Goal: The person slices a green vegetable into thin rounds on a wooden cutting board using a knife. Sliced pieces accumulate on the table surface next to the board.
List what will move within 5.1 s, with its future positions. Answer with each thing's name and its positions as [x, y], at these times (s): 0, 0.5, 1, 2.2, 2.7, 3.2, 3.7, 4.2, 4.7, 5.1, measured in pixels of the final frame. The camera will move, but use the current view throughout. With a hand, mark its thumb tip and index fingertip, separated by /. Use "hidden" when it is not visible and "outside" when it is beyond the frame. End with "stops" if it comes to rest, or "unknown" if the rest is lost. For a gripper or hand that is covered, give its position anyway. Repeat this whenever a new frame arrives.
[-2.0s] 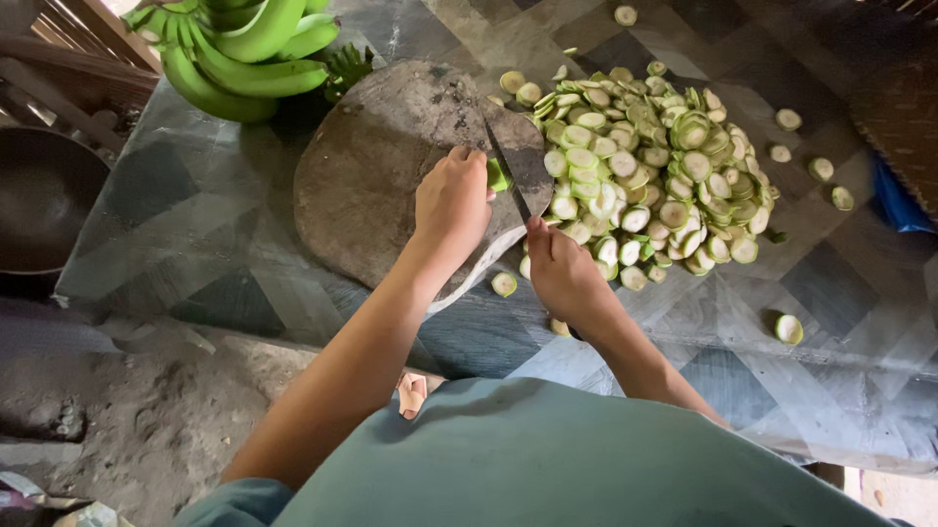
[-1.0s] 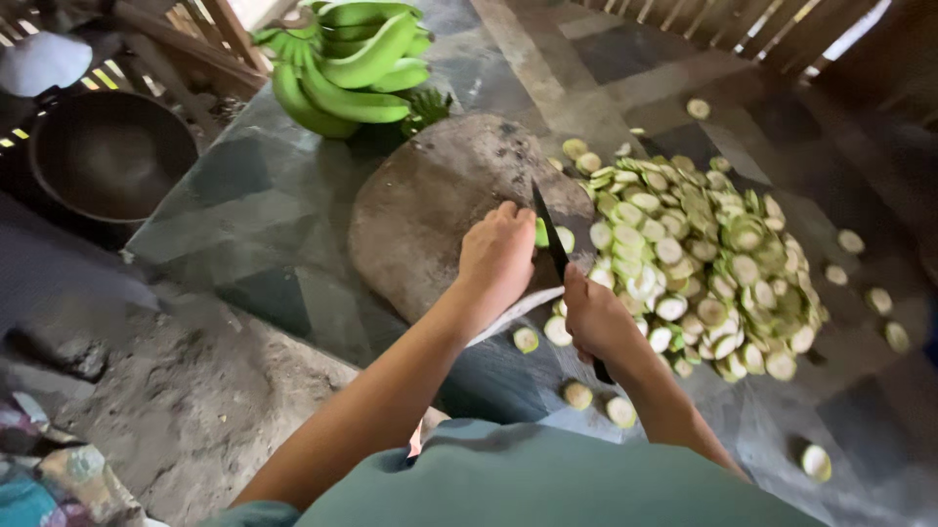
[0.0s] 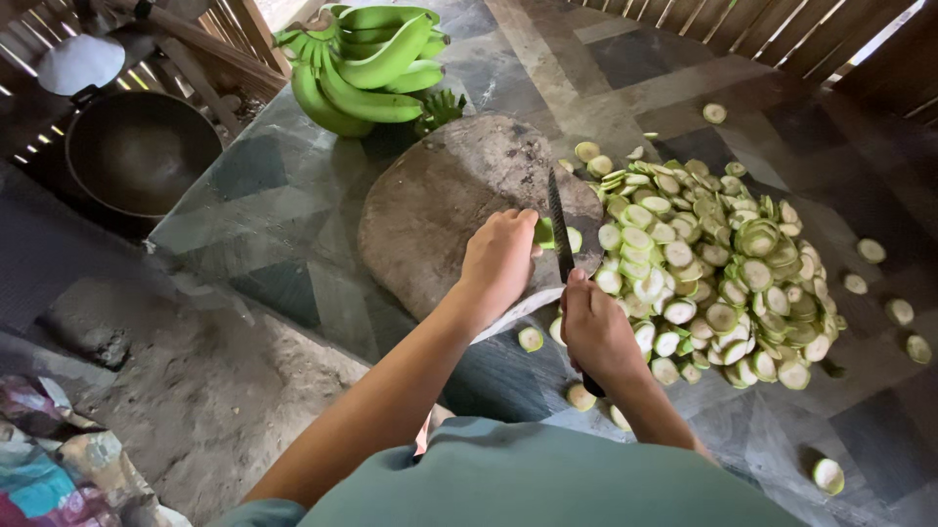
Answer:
left hand: [531, 248]/[529, 235] [531, 248]/[529, 235] [525, 249]/[529, 235] [520, 257]/[535, 229] [522, 250]/[525, 207] [524, 252]/[531, 226] [525, 246]/[532, 231] stops
right hand: [575, 272]/[565, 318] [569, 272]/[564, 298] [562, 268]/[561, 300] [568, 280]/[571, 316] [570, 280]/[588, 300] [578, 281]/[589, 283] [572, 283]/[591, 288] [561, 278]/[583, 287] [560, 287]/[582, 291] [564, 285]/[584, 288]

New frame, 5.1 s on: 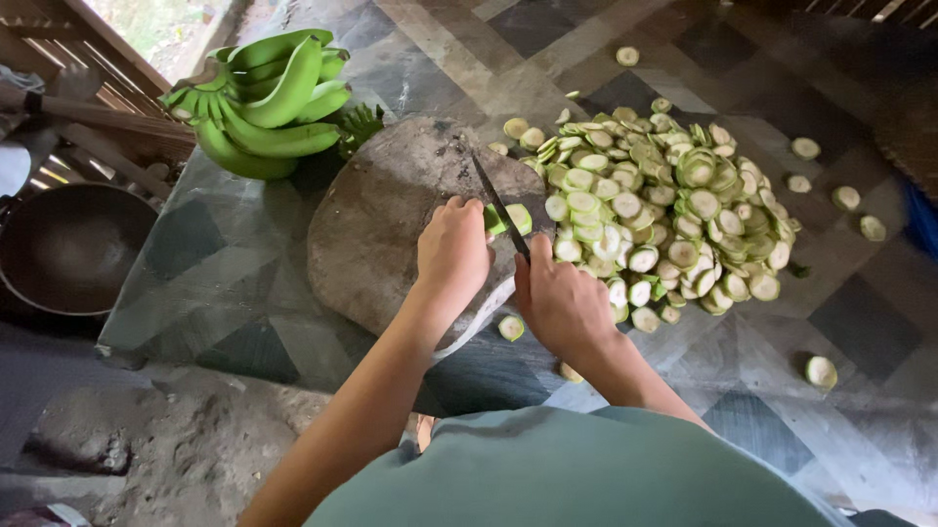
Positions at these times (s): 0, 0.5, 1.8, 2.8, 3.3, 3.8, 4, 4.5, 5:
black kitchen knife: [506, 220] [510, 220] [527, 208] [506, 227] [501, 221] [560, 213] [566, 218] [499, 221] [497, 222]
right hand: [519, 262]/[539, 259] [523, 257]/[544, 256] [536, 242]/[560, 249] [516, 260]/[542, 261] [509, 255]/[530, 256] [563, 241]/[591, 245] [560, 239]/[583, 244] [531, 261]/[532, 299] [522, 259]/[529, 302]

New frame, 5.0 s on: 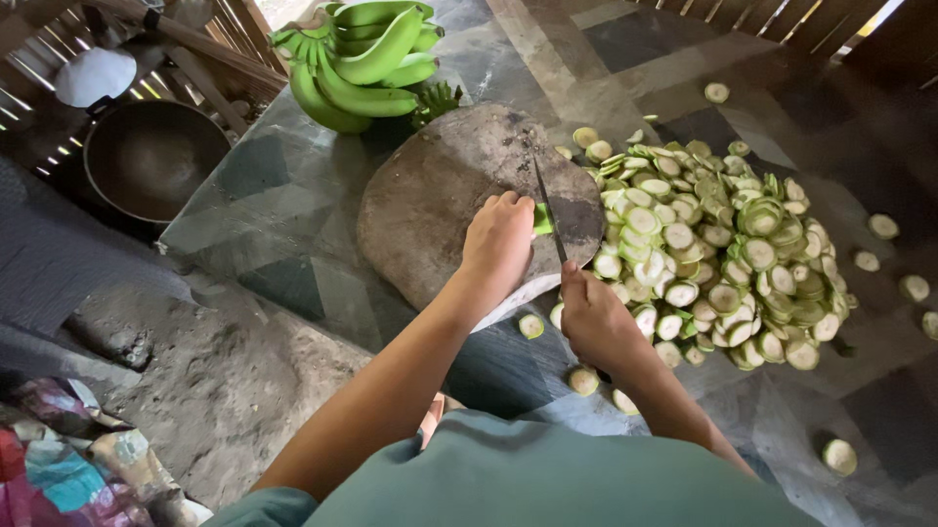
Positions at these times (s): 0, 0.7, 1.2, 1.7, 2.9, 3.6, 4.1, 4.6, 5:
black kitchen knife: [551, 220] [546, 207] [607, 209] [569, 217] [556, 227] [549, 220] [646, 174] [657, 155] [604, 212]
left hand: [527, 227]/[529, 217] [519, 227]/[526, 216] [528, 239]/[532, 195] [532, 228]/[532, 202] [526, 231]/[524, 217] [529, 232]/[528, 216] [533, 222]/[530, 205] stops
right hand: [567, 262]/[563, 306] [559, 244]/[554, 278] [624, 243]/[625, 267] [570, 262]/[596, 246] [564, 272]/[580, 265] [563, 269]/[574, 258] [644, 220]/[669, 217] [642, 207]/[673, 198] [605, 256]/[635, 251]

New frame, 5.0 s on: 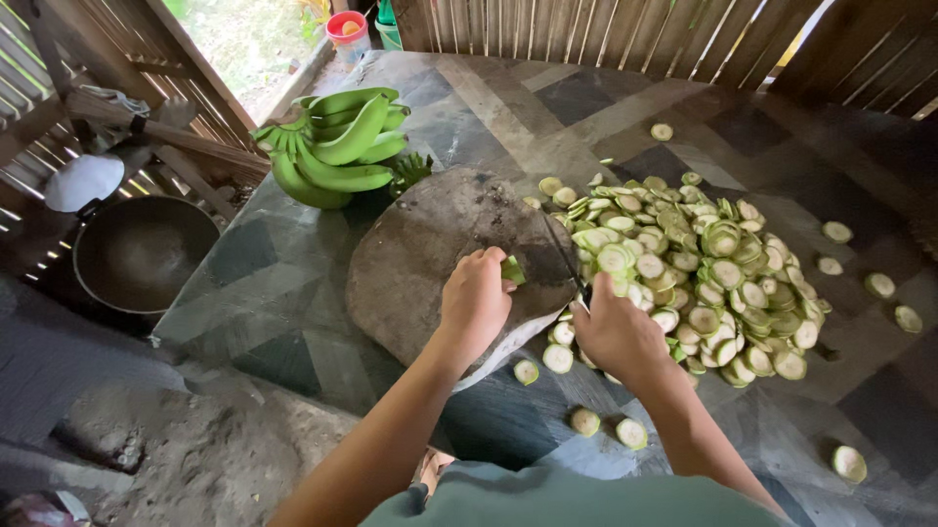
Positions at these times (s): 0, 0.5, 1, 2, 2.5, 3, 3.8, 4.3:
black kitchen knife: [569, 263] [556, 274] [525, 271] [509, 265] [593, 260] [586, 282] [573, 269] [577, 276]
right hand: [577, 304]/[603, 295] [564, 311]/[585, 306] [538, 316]/[555, 314] [523, 317]/[531, 305] [589, 300]/[620, 283] [585, 330]/[603, 312] [576, 311]/[599, 313] [572, 310]/[594, 307]

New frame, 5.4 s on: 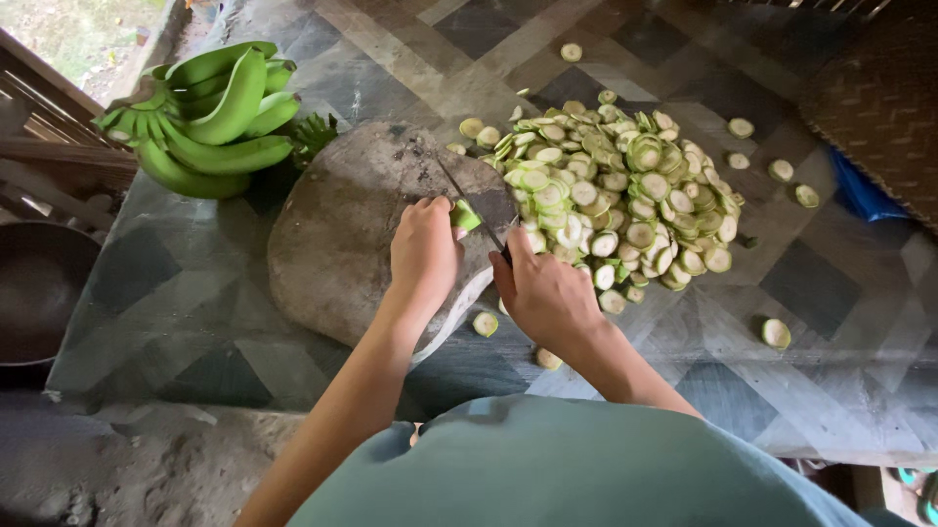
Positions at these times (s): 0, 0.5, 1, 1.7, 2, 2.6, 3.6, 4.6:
black kitchen knife: [478, 217] [474, 216] [476, 222] [475, 217] [472, 218] [469, 217] [541, 143] [476, 229]
left hand: [455, 229]/[451, 217] [447, 228]/[450, 216] [452, 245]/[451, 222] [445, 231]/[449, 220] [443, 223]/[448, 215] [446, 217]/[448, 211] [456, 229]/[446, 196] [450, 232]/[446, 219]
right hand: [493, 260]/[514, 254] [493, 261]/[515, 259] [490, 259]/[510, 257] [490, 258]/[512, 248] [489, 261]/[513, 258] [485, 263]/[506, 258] [552, 197]/[563, 214] [497, 269]/[518, 267]

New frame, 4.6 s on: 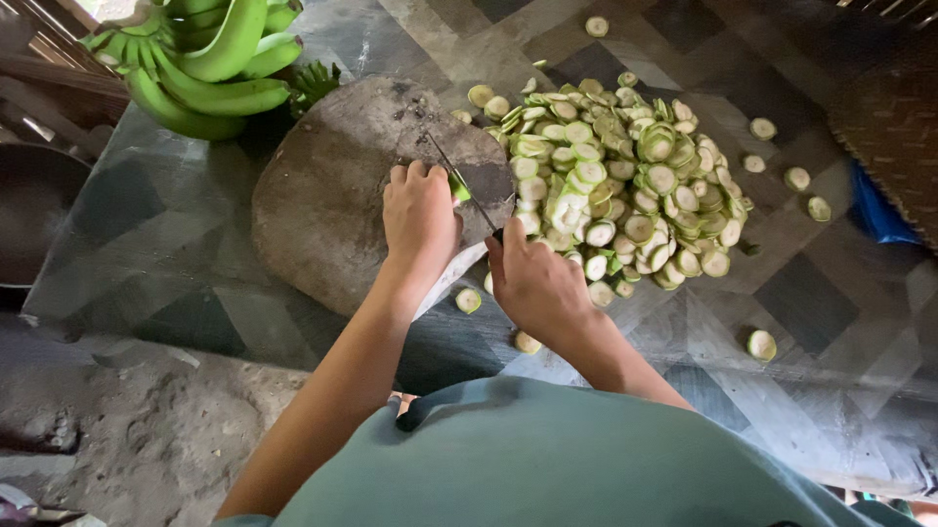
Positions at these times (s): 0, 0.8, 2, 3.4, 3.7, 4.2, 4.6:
black kitchen knife: [472, 201] [472, 202] [472, 198] [457, 189] [464, 189] [470, 202] [471, 217]
left hand: [447, 201]/[444, 187] [446, 192]/[449, 186] [447, 211]/[437, 197] [440, 221]/[442, 203] [442, 219]/[440, 210] [438, 224]/[442, 212] [436, 214]/[436, 202]
right hand: [489, 245]/[513, 245] [479, 234]/[503, 237] [489, 241]/[515, 240] [477, 236]/[499, 229] [484, 226]/[512, 233] [499, 238]/[516, 258] [493, 241]/[502, 289]

